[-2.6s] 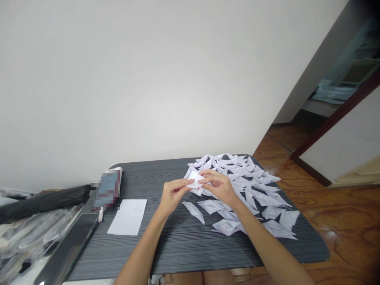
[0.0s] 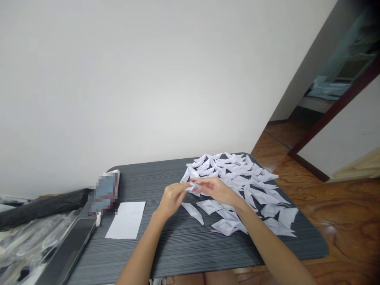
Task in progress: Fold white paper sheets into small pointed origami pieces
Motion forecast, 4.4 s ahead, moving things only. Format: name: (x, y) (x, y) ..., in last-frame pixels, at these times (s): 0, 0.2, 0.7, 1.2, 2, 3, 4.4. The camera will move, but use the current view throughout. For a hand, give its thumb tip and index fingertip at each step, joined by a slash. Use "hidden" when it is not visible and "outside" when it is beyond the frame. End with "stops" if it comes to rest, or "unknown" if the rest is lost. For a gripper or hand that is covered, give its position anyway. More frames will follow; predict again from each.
left hand: (189, 190)/(196, 186) (192, 189)/(196, 192) (189, 188)/(196, 183) (195, 189)/(198, 185) (192, 189)/(195, 188) (191, 192)/(194, 187) (182, 182)/(185, 174)
right hand: (197, 190)/(191, 188) (196, 188)/(196, 196) (201, 187)/(194, 186) (199, 190)/(193, 191) (197, 183)/(193, 184) (199, 182)/(199, 184) (200, 182)/(199, 190)

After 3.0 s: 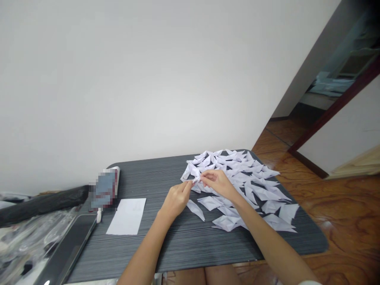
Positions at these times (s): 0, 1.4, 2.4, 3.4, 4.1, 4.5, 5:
left hand: (192, 189)/(195, 184) (183, 179)/(186, 171) (192, 185)/(194, 175) (199, 188)/(198, 179) (199, 188)/(197, 197) (191, 182)/(192, 192) (192, 188)/(195, 178)
right hand: (200, 178)/(200, 181) (201, 179)/(200, 186) (199, 181)/(190, 174) (194, 181)/(196, 186) (196, 179)/(199, 189) (195, 180)/(192, 185) (193, 185)/(189, 181)

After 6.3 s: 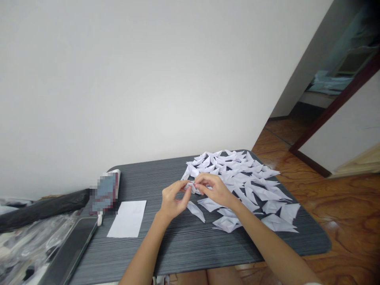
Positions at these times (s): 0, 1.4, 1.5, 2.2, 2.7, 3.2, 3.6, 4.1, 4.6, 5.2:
left hand: (189, 188)/(191, 185) (191, 186)/(194, 183) (191, 185)/(194, 184) (190, 189)/(194, 185) (189, 189)/(193, 185) (187, 187)/(191, 186) (183, 183)/(187, 177) (187, 186)/(189, 183) (189, 188)/(189, 186) (190, 190)/(189, 185)
right hand: (196, 186)/(196, 189) (196, 184)/(194, 181) (196, 184)/(194, 182) (196, 188)/(189, 184) (196, 187)/(190, 184) (196, 185)/(192, 185) (198, 181)/(195, 180) (199, 179)/(196, 181) (200, 184)/(192, 181) (201, 181)/(199, 184)

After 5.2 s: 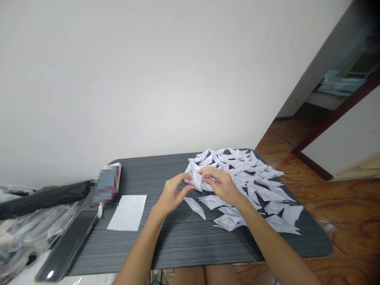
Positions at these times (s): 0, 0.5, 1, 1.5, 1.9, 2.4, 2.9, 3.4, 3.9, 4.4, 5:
left hand: (193, 187)/(192, 181) (195, 189)/(195, 185) (194, 189)/(194, 189) (191, 191)/(195, 184) (193, 188)/(194, 189) (196, 188)/(197, 184) (195, 187)/(197, 187) (196, 184)/(190, 172) (192, 182)/(197, 184) (195, 189)/(198, 185) (191, 182)/(190, 193)
right hand: (204, 179)/(202, 181) (204, 187)/(198, 185) (205, 186)/(203, 188) (205, 187)/(203, 191) (206, 186)/(204, 188) (203, 188)/(201, 187) (204, 185)/(207, 187) (201, 183)/(202, 173) (201, 177)/(198, 179) (196, 188)/(193, 188) (199, 179)/(200, 187)

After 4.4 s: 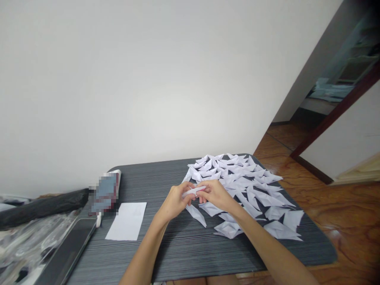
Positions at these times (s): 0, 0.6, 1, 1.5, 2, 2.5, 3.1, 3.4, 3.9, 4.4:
white paper sheet with printed side: (127, 221) (127, 221) (127, 221) (127, 221) (127, 221) (127, 221) (127, 221) (127, 221) (130, 222) (170, 201)
left hand: (195, 195)/(198, 191) (191, 188)/(190, 199) (187, 186)/(189, 184) (188, 187)/(190, 187) (187, 201)/(191, 201) (185, 202)/(187, 203) (126, 250)/(132, 225) (128, 249)/(133, 229) (128, 240)/(133, 234) (149, 201)/(152, 201)
right hand: (196, 194)/(193, 194) (199, 185)/(200, 193) (203, 180)/(202, 188) (209, 191)/(193, 189) (206, 198)/(206, 206) (232, 195)/(225, 195) (298, 240)/(285, 230) (302, 246)/(289, 235) (297, 251)/(283, 240) (213, 221)/(203, 200)

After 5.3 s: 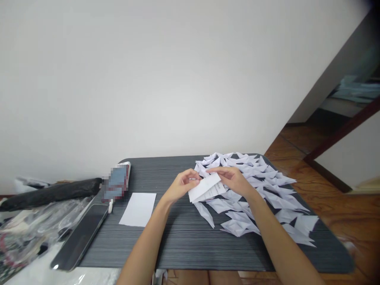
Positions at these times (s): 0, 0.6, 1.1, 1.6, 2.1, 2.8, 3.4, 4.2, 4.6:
white paper sheet with printed side: (206, 188) (208, 184) (205, 195) (207, 200) (207, 202) (205, 198) (197, 191) (192, 184) (189, 181)
left hand: (199, 182)/(199, 179) (208, 186)/(208, 179) (204, 182)/(206, 176) (204, 186)/(206, 186) (203, 187)/(205, 189) (198, 181)/(198, 190) (189, 175)/(191, 178) (183, 172)/(185, 173) (201, 188)/(206, 188)
right hand: (215, 175)/(208, 173) (216, 182)/(212, 170) (211, 184)/(210, 188) (211, 185)/(209, 190) (211, 187)/(209, 191) (207, 178)/(207, 184) (199, 193)/(203, 197) (198, 188)/(200, 198) (204, 188)/(203, 194)

